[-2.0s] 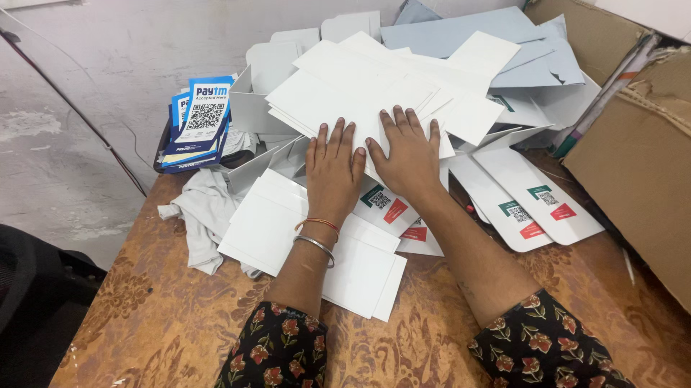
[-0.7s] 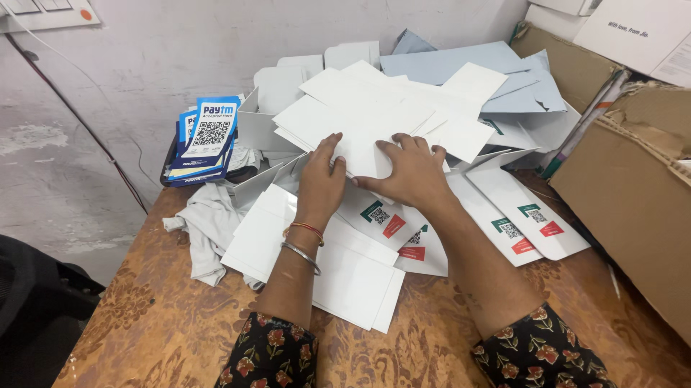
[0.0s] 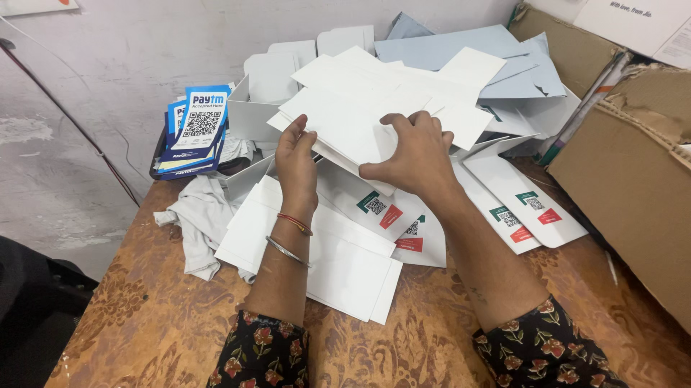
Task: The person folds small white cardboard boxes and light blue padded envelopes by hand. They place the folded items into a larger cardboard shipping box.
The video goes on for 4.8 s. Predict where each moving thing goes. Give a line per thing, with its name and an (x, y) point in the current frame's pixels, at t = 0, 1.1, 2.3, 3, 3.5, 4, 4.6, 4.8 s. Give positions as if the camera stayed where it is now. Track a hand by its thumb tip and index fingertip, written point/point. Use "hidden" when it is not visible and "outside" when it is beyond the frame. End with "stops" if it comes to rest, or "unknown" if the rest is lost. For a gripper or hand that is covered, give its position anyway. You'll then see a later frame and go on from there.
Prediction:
stack of flat white cards: (340, 135) (292, 136) (316, 139) (299, 122) (269, 110) (329, 94) (351, 108) (350, 119)
left hand: (311, 133)/(304, 117) (256, 116)/(274, 114) (269, 117)/(280, 115) (303, 120)/(289, 104) (312, 131)/(272, 93) (255, 124)/(210, 106) (273, 130)/(253, 111) (287, 143)/(249, 102)
right hand: (367, 176)/(386, 125) (360, 170)/(379, 143) (371, 154)/(387, 118) (349, 147)/(342, 145) (361, 165)/(357, 106) (418, 108)/(428, 84) (434, 98)/(452, 68) (430, 118)/(438, 73)

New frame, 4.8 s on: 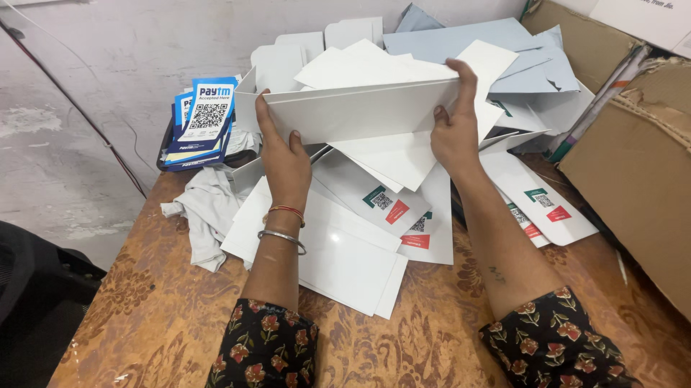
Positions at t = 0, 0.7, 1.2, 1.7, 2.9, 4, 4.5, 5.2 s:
stack of flat white cards: (360, 110) (365, 107) (495, 130) outside outside outside outside outside
left hand: (295, 134)/(258, 91) (292, 129)/(264, 62) (415, 193)/(396, 93) outside outside outside outside outside
right hand: (442, 110)/(451, 63) (430, 158)/(446, 65) (594, 179)/(625, 64) outside outside outside outside outside

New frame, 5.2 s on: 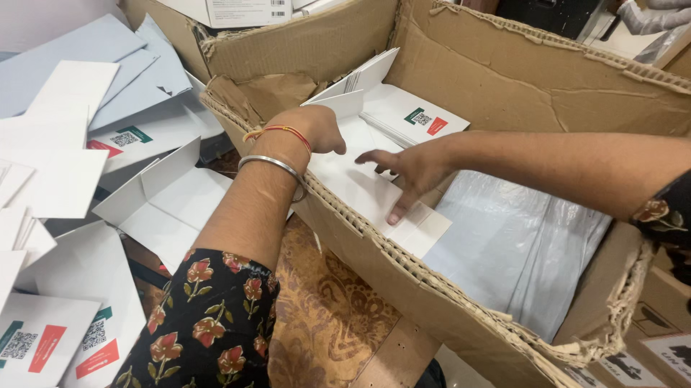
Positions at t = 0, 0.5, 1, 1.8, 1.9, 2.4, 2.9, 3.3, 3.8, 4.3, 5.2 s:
left hand: (339, 153)/(322, 140) (335, 157)/(318, 146) (342, 164)/(320, 153) (142, 262)/(153, 235) (74, 334)/(89, 299) outside outside outside outside outside outside
right hand: (394, 218)/(364, 161) (404, 174)/(393, 143) (392, 201)/(403, 191) (143, 239)/(152, 201) (76, 323)/(95, 273) outside outside outside outside outside outside

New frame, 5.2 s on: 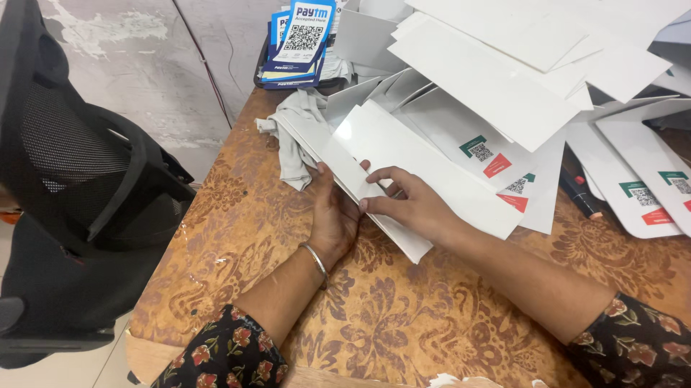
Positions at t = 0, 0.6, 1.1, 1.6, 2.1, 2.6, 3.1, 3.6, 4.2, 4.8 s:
stack of glossy white cards: (345, 181) (355, 191) (355, 196) (394, 202) (387, 201) (391, 197) (403, 202) (403, 202) (410, 206) (399, 214)
loose pile of white cards: (518, 56) (518, 56) (518, 56) (518, 56) (518, 56) (518, 56) (518, 56) (518, 56) (529, 32) (532, 40)
left hand: (319, 167)/(343, 157) (314, 167)/(352, 163) (309, 173)/(354, 165) (356, 180)/(385, 177) (352, 180)/(384, 176) (351, 180)/(386, 175) (362, 178)/(390, 176) (366, 179)/(391, 179) (370, 179)/(392, 176) (356, 183)/(392, 179)
right hand: (366, 206)/(369, 186) (387, 182)/(382, 175) (408, 217)/(408, 167) (465, 227)/(464, 169) (459, 252)/(457, 183) (479, 210)/(481, 159) (421, 220)/(411, 203) (456, 183)/(469, 155) (596, 93)/(563, 74) (458, 236)/(467, 186)

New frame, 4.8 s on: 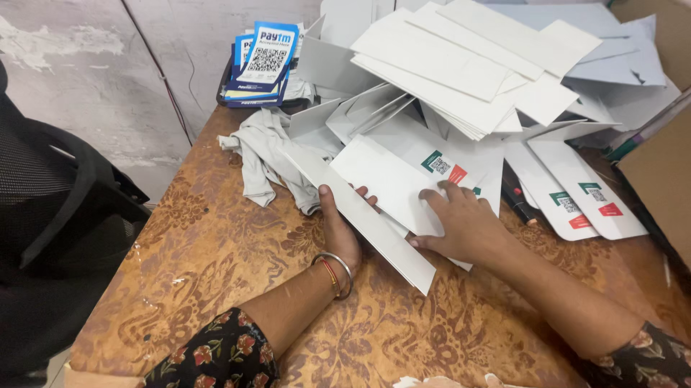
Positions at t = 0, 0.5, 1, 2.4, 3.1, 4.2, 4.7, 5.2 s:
stack of glossy white cards: (358, 216) (363, 212) (370, 209) (389, 155) (405, 153) (456, 160) outside outside
left hand: (317, 189)/(354, 186) (322, 188)/(355, 185) (327, 186)/(357, 183) (319, 143)/(302, 134) (339, 154)/(314, 137) (404, 175)/(337, 110) (565, 156)/(622, 40) unknown
right hand: (415, 236)/(421, 189) (423, 228)/(425, 189) (410, 223)/(403, 202) (463, 161)/(463, 147) (460, 164)/(481, 148) (526, 200)/(559, 130) unknown

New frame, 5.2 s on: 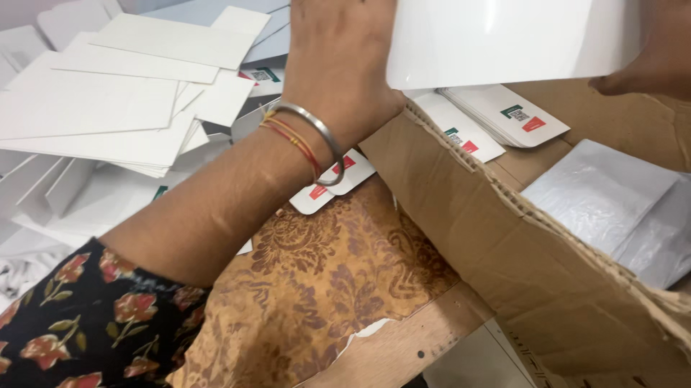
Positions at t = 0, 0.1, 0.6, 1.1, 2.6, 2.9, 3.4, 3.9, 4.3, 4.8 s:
stack of glossy white cards: (513, 38) (527, 41) (486, 153) (471, 164) (443, 141) hidden hidden hidden hidden hidden
white folded QR code stand: outside outside outside outside outside outside outside (26, 287) (22, 286) (82, 327)
crumpled white cloth: (16, 259) (16, 259) (16, 259) (16, 259) (16, 259) (16, 259) (16, 259) outside outside outside
right hand: (585, 104)/(615, 7) (595, 110)/(625, 6) (536, 229)/(565, 168) (504, 223)/(494, 149) (252, 265)/(254, 235) (132, 259)/(133, 245) (107, 250)/(109, 219) (104, 249)/(132, 194) (103, 251)/(130, 200) (104, 251)/(130, 206)

